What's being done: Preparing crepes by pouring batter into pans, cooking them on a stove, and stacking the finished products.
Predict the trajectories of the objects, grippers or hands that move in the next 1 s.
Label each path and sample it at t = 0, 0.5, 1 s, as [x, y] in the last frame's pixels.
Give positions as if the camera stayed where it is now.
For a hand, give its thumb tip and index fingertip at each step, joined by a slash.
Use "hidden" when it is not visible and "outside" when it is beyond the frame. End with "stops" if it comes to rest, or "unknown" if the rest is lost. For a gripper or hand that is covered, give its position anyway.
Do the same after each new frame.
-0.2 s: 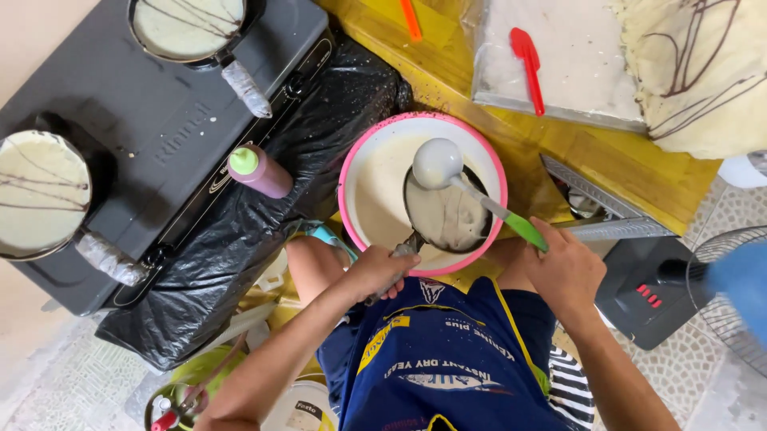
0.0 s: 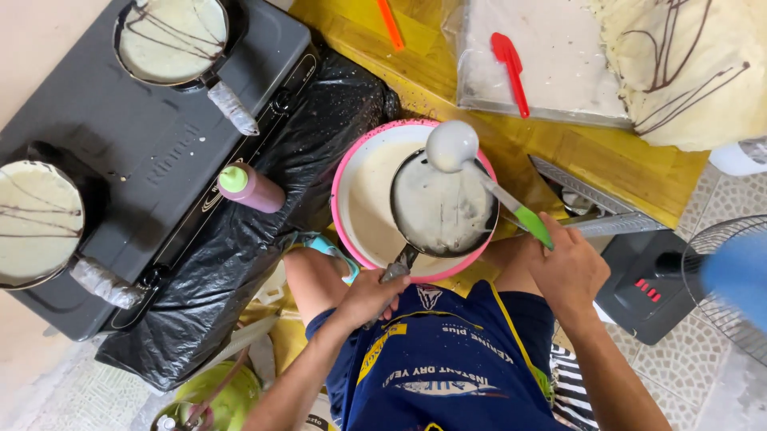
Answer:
small black crepe pan: [442, 207] [453, 206] [392, 207]
metal ladle with green handle: [471, 165] [454, 158] [478, 210]
left hand: [409, 279]/[400, 292] [417, 285]/[414, 301] [363, 277]/[343, 281]
right hand: [539, 240]/[545, 215] [535, 233]/[533, 209] [537, 254]/[538, 233]

